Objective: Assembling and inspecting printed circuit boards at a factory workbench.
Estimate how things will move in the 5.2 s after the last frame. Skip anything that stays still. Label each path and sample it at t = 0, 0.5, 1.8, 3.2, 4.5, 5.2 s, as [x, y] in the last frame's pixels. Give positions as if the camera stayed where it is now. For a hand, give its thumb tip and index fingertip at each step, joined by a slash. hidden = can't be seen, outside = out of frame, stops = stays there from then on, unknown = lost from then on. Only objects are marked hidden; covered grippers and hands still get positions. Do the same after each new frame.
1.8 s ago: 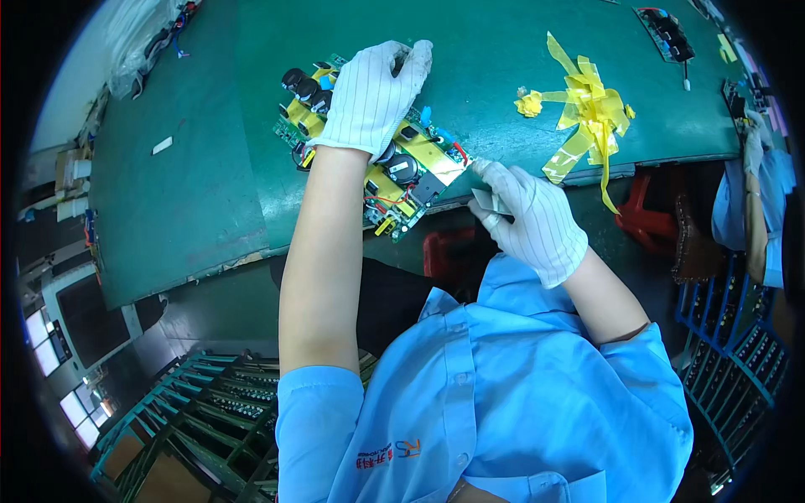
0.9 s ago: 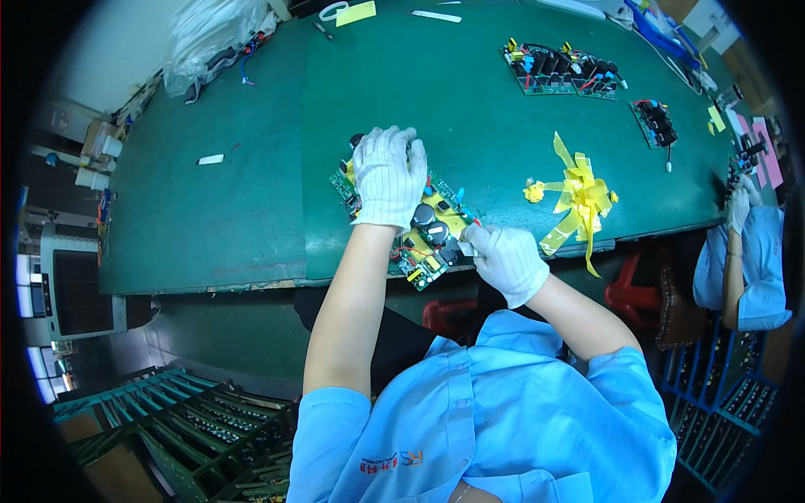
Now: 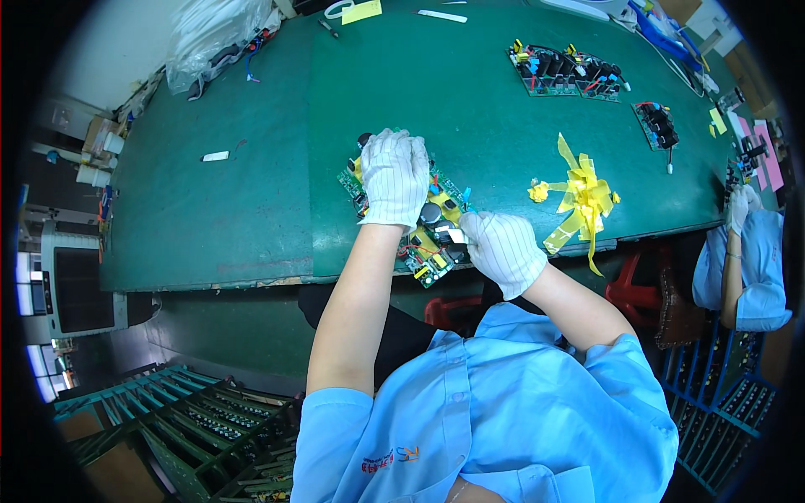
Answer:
green circuit board with capacitors: [369, 176] hidden [387, 170] [395, 172] [403, 174] [403, 169]
white utility knife: [460, 235] [455, 229] [449, 209] [457, 216] [376, 124] hidden
long yellow tape strip: [444, 205] [444, 205] [415, 179] [418, 176] [390, 146] [369, 128]
right hand: [474, 232]/[472, 230] [462, 228]/[459, 221] [452, 206]/[450, 200] [461, 218]/[454, 212] [399, 123]/[398, 119] [310, 88]/[311, 85]

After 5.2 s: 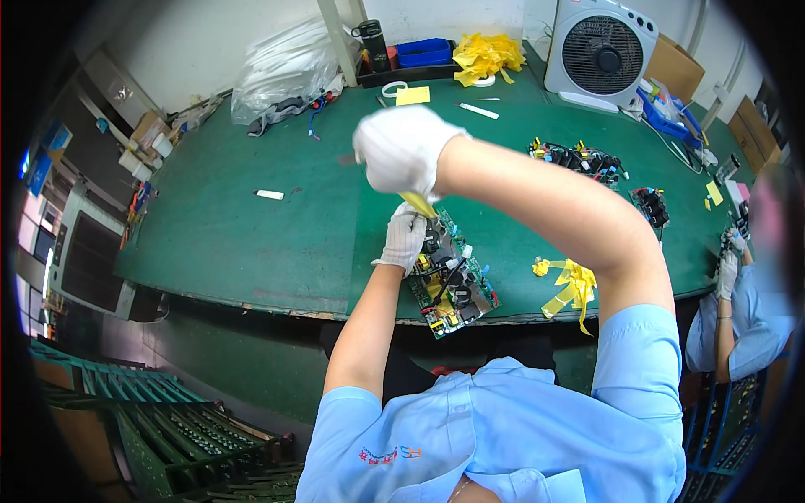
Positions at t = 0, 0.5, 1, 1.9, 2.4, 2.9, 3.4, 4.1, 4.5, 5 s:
green circuit board with capacitors: [434, 239] [438, 237] [438, 237] [438, 237] [438, 237] [438, 237] [423, 236] [400, 247] [395, 252] [411, 252]
green circuit board with capacitors: [454, 294] [459, 293] [459, 293] [459, 293] [459, 293] [459, 293] [457, 299] [374, 314] [367, 313] [355, 288]
long yellow tape strip: [418, 202] [531, 171] [612, 264] [569, 269] [565, 266] [551, 257] [551, 257] hidden hidden hidden
left hand: [420, 215]/[425, 207] [406, 209]/[406, 176] [555, 238]/[566, 247] [535, 244]/[547, 236] [552, 288]/[575, 260] [500, 271]/[508, 249] [463, 265]/[444, 262] [372, 294]/[383, 281] [340, 268]/[340, 254] [377, 261]/[371, 239]
right hand: [385, 165]/[384, 162] [600, 151]/[600, 148] [626, 252]/[629, 239] [600, 302]/[603, 282] [593, 305]/[587, 278] [597, 328]/[608, 293] [555, 342]/[576, 298] [433, 248]/[431, 188] [397, 274]/[401, 243] [394, 248]/[426, 222]

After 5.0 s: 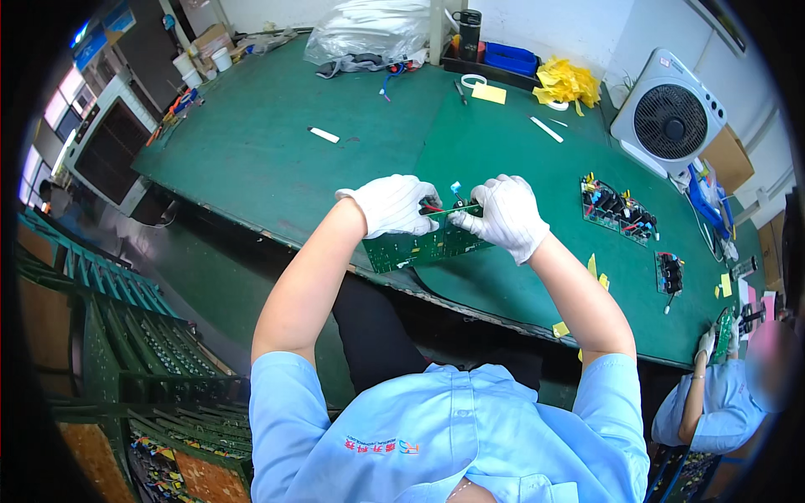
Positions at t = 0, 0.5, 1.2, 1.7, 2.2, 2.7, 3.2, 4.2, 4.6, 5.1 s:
green circuit board with capacitors: [463, 231] [459, 215] [470, 229] [474, 230] [471, 229] [468, 229] [469, 228] [477, 249] [476, 256] [470, 282]
green circuit board with capacitors: [400, 246] [397, 213] [426, 229] [432, 234] [431, 233] [431, 236] [434, 232] [397, 189] [387, 195] [387, 195]
white utility knife: [557, 252] [557, 252] [557, 252] [557, 252] [557, 252] [557, 252] [557, 252] [557, 252] [545, 250] [529, 248]
short yellow tape strip: hidden hidden hidden hidden hidden hidden hidden [481, 243] [481, 243] [488, 283]
left hand: [429, 228]/[426, 207] [437, 202]/[431, 180] [452, 211]/[449, 202] [457, 205]/[449, 198] [459, 200]/[442, 198] [456, 199]/[438, 201] [454, 189]/[443, 173] [418, 214]/[407, 178] [422, 223]/[421, 217] [465, 285]/[475, 283]
right hand: [449, 222]/[483, 210] [456, 194]/[489, 199] [465, 209]/[470, 199] [465, 206]/[477, 205] unknown

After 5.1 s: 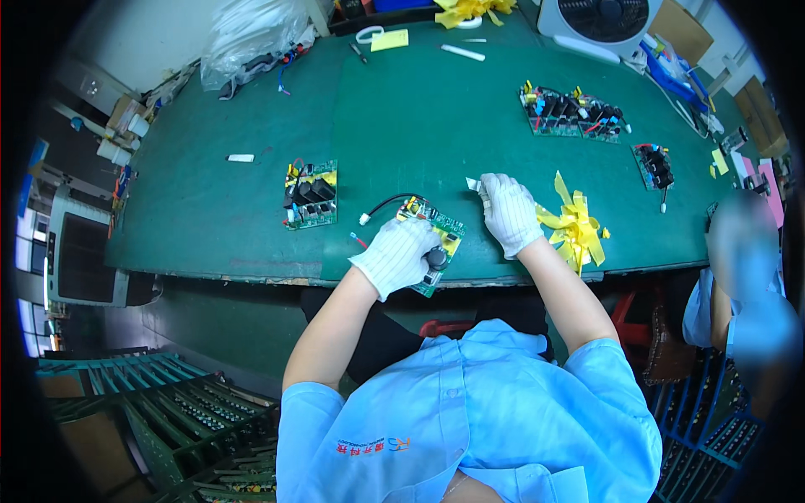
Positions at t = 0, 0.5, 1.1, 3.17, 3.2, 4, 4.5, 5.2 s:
green circuit board with capacitors: [425, 246] [430, 257] [431, 261] [429, 254] stops
white utility knife: [478, 186] [463, 264] [459, 267] hidden hidden hidden hidden hidden
short yellow tape strip: [445, 240] [453, 245] [453, 245] [429, 234] [429, 234] [584, 227] [594, 256] [550, 158]
left hand: [420, 252]/[431, 245] [451, 209]/[453, 202] [456, 211]/[451, 203] [426, 173]/[434, 164] [425, 172]/[433, 163] [415, 183]/[423, 169] [432, 222]/[432, 199] [427, 216]/[426, 208]
right hand: [484, 192]/[485, 185] [477, 281]/[472, 259] [477, 283]/[469, 263] [453, 255]/[435, 235] [453, 255]/[435, 235] [601, 256]/[593, 236] [612, 289]/[601, 270] [576, 156]/[560, 149]

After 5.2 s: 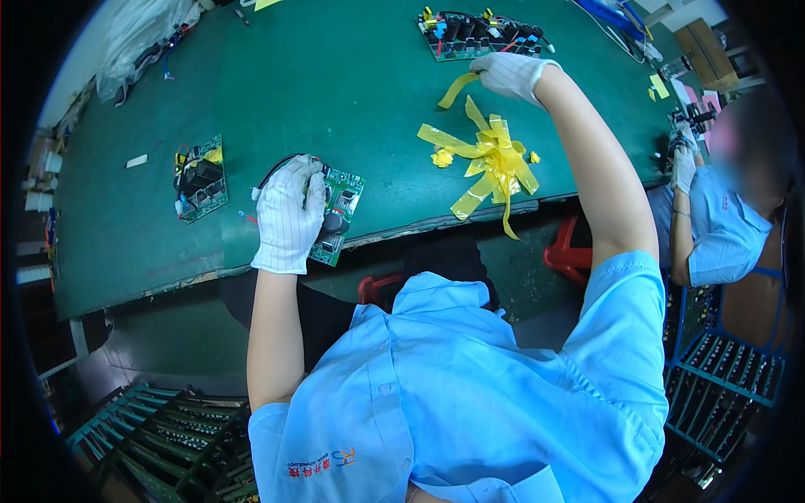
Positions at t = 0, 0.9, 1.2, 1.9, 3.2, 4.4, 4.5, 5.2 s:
green circuit board with capacitors: [327, 211] [324, 202] [297, 206] [308, 231] [315, 231] [310, 237] stops
white utility knife: hidden [475, 225] [434, 223] [330, 222] hidden [314, 199] [314, 198] [304, 199]
short yellow tape strip: [457, 88] [495, 133] [495, 133] hidden hidden hidden hidden hidden
left hand: [317, 177]/[315, 168] [345, 225]/[330, 201] [244, 190]/[271, 195] [256, 209]/[311, 187] [260, 212]/[302, 195] [260, 207]/[311, 182] stops
right hand: [487, 82]/[467, 77] [487, 235]/[481, 214] [407, 219]/[400, 199] [342, 230]/[333, 219] [463, 171]/[460, 156] [322, 199]/[315, 183] [322, 199]/[316, 185] [316, 201]/[300, 178]

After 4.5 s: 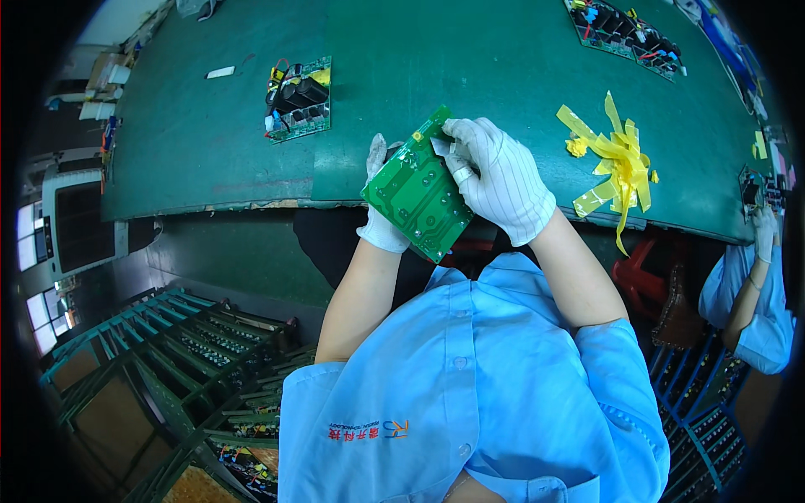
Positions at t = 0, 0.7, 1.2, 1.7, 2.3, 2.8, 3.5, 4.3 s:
white utility knife: [443, 148] [429, 145] [431, 149] [429, 146] hidden hidden [558, 156] [454, 177]
left hand: [372, 140]/[437, 129] [369, 141]/[432, 129] [370, 139]/[430, 135] [372, 139]/[430, 135] [372, 138]/[434, 131] [373, 142]/[429, 134] [368, 149]/[412, 141] [373, 142]/[416, 138]
right hand: [452, 151]/[449, 135] [441, 152]/[430, 122] [446, 155]/[440, 140] [440, 153]/[441, 144] [448, 153]/[414, 125] [452, 140]/[421, 116] [563, 161]/[565, 141] [460, 187]/[462, 180]

